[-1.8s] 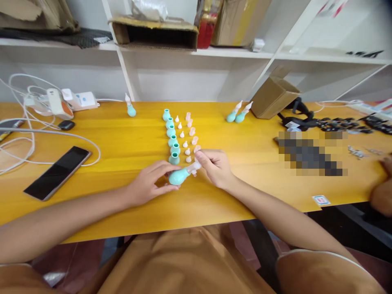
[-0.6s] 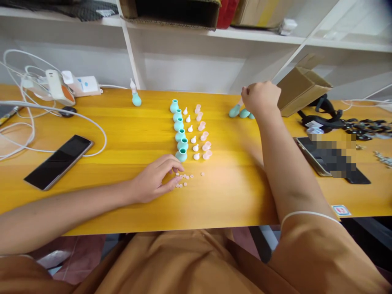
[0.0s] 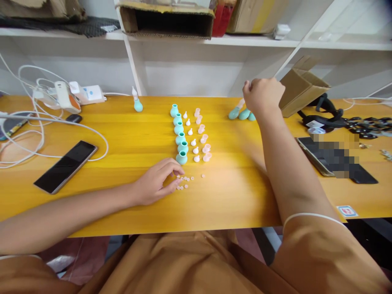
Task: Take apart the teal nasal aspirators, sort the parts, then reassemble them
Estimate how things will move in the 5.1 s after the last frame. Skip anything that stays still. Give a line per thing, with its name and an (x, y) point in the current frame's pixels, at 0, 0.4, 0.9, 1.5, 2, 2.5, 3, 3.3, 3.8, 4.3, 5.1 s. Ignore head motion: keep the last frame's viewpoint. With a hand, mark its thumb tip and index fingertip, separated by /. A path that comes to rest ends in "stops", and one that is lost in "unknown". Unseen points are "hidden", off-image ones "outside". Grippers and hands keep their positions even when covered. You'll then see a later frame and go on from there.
white nozzle tip: (197, 158) (197, 158) (197, 158) (197, 158) (197, 158) (196, 157) (190, 171) (184, 167) (181, 170) stops
left hand: (180, 179)/(183, 177) (176, 179)/(181, 179) (174, 178)/(180, 178) (166, 179)/(174, 178) (170, 184)/(175, 185) (175, 182)/(174, 179) (179, 173)/(178, 171) (177, 169)/(177, 167) (179, 172)/(174, 168) (180, 174)/(174, 170) (182, 175)/(176, 170)
right hand: (249, 83)/(253, 91) (238, 90)/(237, 95) (211, 152)/(210, 151) (207, 159)/(200, 159) (203, 157)/(200, 156) (203, 157)/(201, 157) (195, 168)/(197, 167) (188, 165)/(191, 166) (186, 169)/(189, 169) stops

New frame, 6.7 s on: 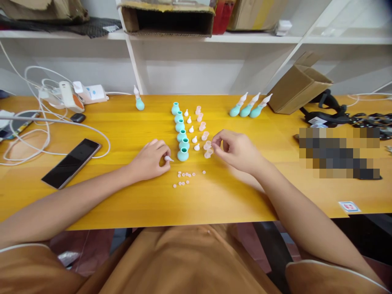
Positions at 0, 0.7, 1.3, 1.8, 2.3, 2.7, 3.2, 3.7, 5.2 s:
clear pinkish plastic tube: (208, 153) (206, 158) (199, 165) (194, 165) (189, 174) stops
left hand: (167, 159)/(167, 158) (175, 168)/(178, 169) (177, 171)/(180, 174) (176, 174)/(182, 173) (180, 179)/(188, 176) (181, 178)/(183, 178) stops
right hand: (213, 146)/(214, 147) (211, 164)/(203, 161) (208, 168)/(199, 165) (196, 170)/(198, 170) (188, 180)/(188, 180) stops

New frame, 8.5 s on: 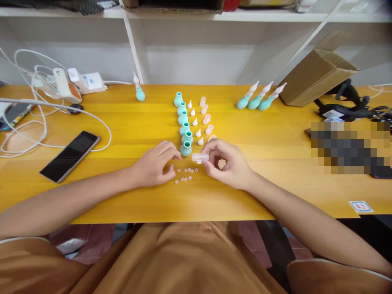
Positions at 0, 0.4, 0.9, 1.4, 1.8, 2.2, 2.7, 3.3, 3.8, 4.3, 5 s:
white nozzle tip: (170, 152) (170, 153) (179, 158) (182, 159) (182, 158) (184, 160) (183, 163) (183, 164) (184, 166) (184, 168) (180, 164)
clear pinkish plastic tube: (200, 158) (203, 153) (197, 162) (194, 161) (193, 160) (194, 161) (193, 164) (193, 165) stops
left hand: (170, 164)/(179, 160) (171, 156)/(173, 154) (182, 161)/(178, 157) (183, 163)/(179, 159) (183, 163)/(180, 157) (183, 163)/(181, 159) (184, 167)/(181, 166) (182, 168)/(182, 168) (182, 170)/(184, 169) (183, 172)/(182, 171) (184, 171)/(185, 163)
right hand: (201, 163)/(205, 157) (202, 160)/(208, 152) (198, 168)/(201, 161) (196, 169)/(198, 161) (196, 168)/(198, 162) (197, 168)/(199, 164) (198, 169)/(201, 168) (199, 170)/(200, 170) (198, 173)/(200, 171) (197, 175)/(200, 173) (194, 172)/(197, 170)

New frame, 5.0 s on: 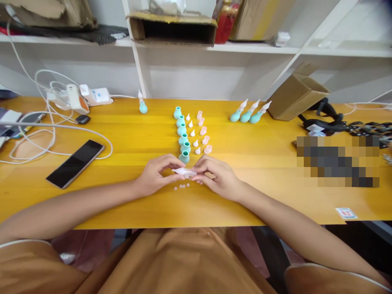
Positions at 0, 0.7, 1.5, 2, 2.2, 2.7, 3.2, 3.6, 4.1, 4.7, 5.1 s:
teal aspirator bulb: (184, 157) (184, 157) (179, 160) (180, 158) (181, 160) (182, 160) (185, 160) (190, 161) (194, 169) (193, 174) (195, 181)
white nozzle tip: (179, 171) (169, 153) (165, 164) (169, 164) (173, 169) (171, 166) (166, 159) (168, 160) (174, 167) hidden hidden
clear pinkish plastic tube: (189, 174) (175, 151) (170, 161) (173, 160) (176, 164) (176, 162) (175, 160) (177, 159) (182, 167) (183, 173) (183, 179)
left hand: (184, 177)/(184, 170) (170, 152)/(170, 153) (170, 152)/(171, 157) (174, 154)/(178, 156) (176, 157)/(178, 154) (179, 167)/(181, 157) (174, 162)/(177, 160) (178, 163)/(174, 158) (184, 172)/(179, 167) (184, 178)/(182, 173) (184, 183)/(181, 177)
right hand: (193, 179)/(196, 177) (200, 163)/(188, 166) (194, 169)/(180, 165) (190, 171)/(179, 166) (189, 173)/(177, 170) (188, 172)/(177, 168) (191, 172)/(181, 169) (192, 175)/(187, 172) (189, 179)/(194, 177) (189, 183)/(194, 182) (190, 186)/(193, 188)

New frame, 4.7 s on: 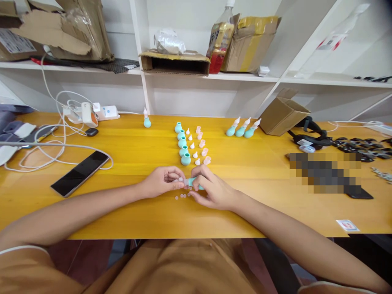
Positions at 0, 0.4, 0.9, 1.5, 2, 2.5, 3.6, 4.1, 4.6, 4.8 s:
teal aspirator bulb: (195, 183) (196, 190) (194, 185) (192, 184) (195, 178) (196, 188) (207, 154) (224, 121) (223, 128) (221, 129)
white nozzle tip: hidden hidden hidden (173, 182) (173, 175) (176, 185) (191, 140) (228, 110) (226, 117) (224, 117)
clear pinkish plastic tube: (184, 182) (185, 188) (184, 184) (181, 181) (181, 176) (184, 187) (198, 147) (226, 116) (224, 122) (222, 122)
left hand: (186, 186)/(183, 182) (186, 190)/(183, 186) (186, 188)/(183, 183) (184, 185)/(183, 181) (182, 180)/(183, 177) (185, 192)/(186, 189) (172, 167)/(172, 161) (173, 169)/(176, 170) (175, 173)/(178, 175) (176, 174)/(179, 177)
right hand: (191, 192)/(195, 190) (192, 195)/(194, 198) (189, 195)/(195, 194) (188, 194)/(192, 189) (192, 191)/(191, 179) (192, 195)/(191, 175) (203, 172)/(192, 156) (211, 133)/(217, 119) (211, 137)/(217, 125) (211, 138)/(216, 127)

